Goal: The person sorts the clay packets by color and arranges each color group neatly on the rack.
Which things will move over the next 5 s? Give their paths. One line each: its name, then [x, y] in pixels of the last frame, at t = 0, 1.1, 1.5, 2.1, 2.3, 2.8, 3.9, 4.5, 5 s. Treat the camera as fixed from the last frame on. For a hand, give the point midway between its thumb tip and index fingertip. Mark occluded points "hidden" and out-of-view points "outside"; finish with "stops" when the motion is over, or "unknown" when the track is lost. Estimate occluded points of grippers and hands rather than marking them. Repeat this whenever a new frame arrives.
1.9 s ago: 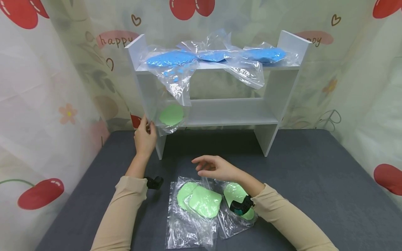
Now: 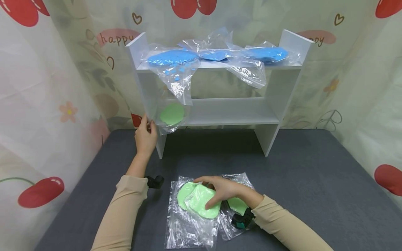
bagged green clay: [204, 202] [205, 190] [206, 184] [205, 187] [205, 188] [206, 185] [211, 171] [214, 163] [218, 157]
right hand: [198, 191] [201, 181] [205, 180] [202, 182] [203, 183] [204, 180] [209, 164] [215, 158] [219, 153]

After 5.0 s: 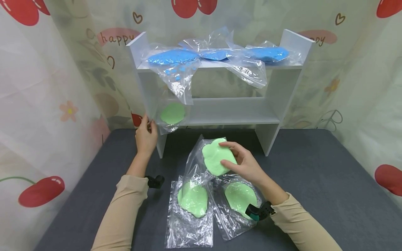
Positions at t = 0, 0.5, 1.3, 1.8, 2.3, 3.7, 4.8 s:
bagged green clay: [219, 157] [221, 152] [226, 142] [229, 135] [232, 129] [237, 118] [221, 110]
right hand: [220, 153] [223, 148] [229, 138] [232, 132] [235, 126] [240, 116] [225, 109]

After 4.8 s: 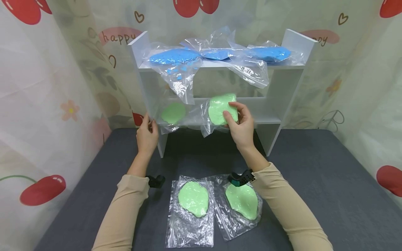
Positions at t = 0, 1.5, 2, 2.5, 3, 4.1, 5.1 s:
bagged green clay: [222, 110] [207, 112] stops
right hand: [226, 109] [208, 114] [207, 113] [205, 111] [205, 113] [207, 125] [214, 155]

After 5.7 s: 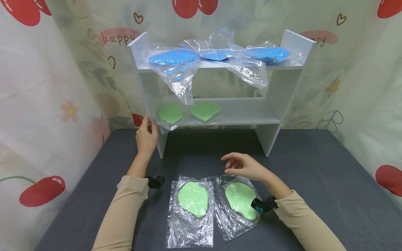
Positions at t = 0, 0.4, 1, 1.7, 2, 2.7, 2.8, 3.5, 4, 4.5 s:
right hand: [223, 165] [230, 167] [235, 172] [235, 181] [235, 182] [235, 183] [235, 183] [234, 184] [237, 190] [237, 186]

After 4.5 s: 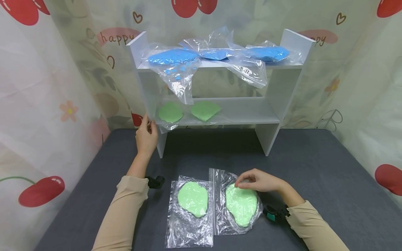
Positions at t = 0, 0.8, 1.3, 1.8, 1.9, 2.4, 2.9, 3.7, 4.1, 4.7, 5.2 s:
bagged green clay: [242, 203] [240, 199] [240, 192] [239, 186] [239, 185] [238, 180] [238, 175] [237, 161] [237, 152] [236, 141] [236, 132]
right hand: [237, 185] [238, 181] [241, 174] [241, 169] [241, 168] [242, 165] [243, 160] [245, 148] [246, 141] [250, 132] [250, 125]

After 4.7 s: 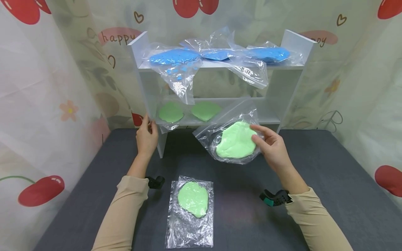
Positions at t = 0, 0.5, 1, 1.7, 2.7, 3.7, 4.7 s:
bagged green clay: [237, 141] [237, 132] [239, 125] [242, 115] [243, 108] [233, 112] [227, 109]
right hand: [251, 132] [251, 126] [254, 120] [256, 113] [256, 107] [238, 116] [230, 115]

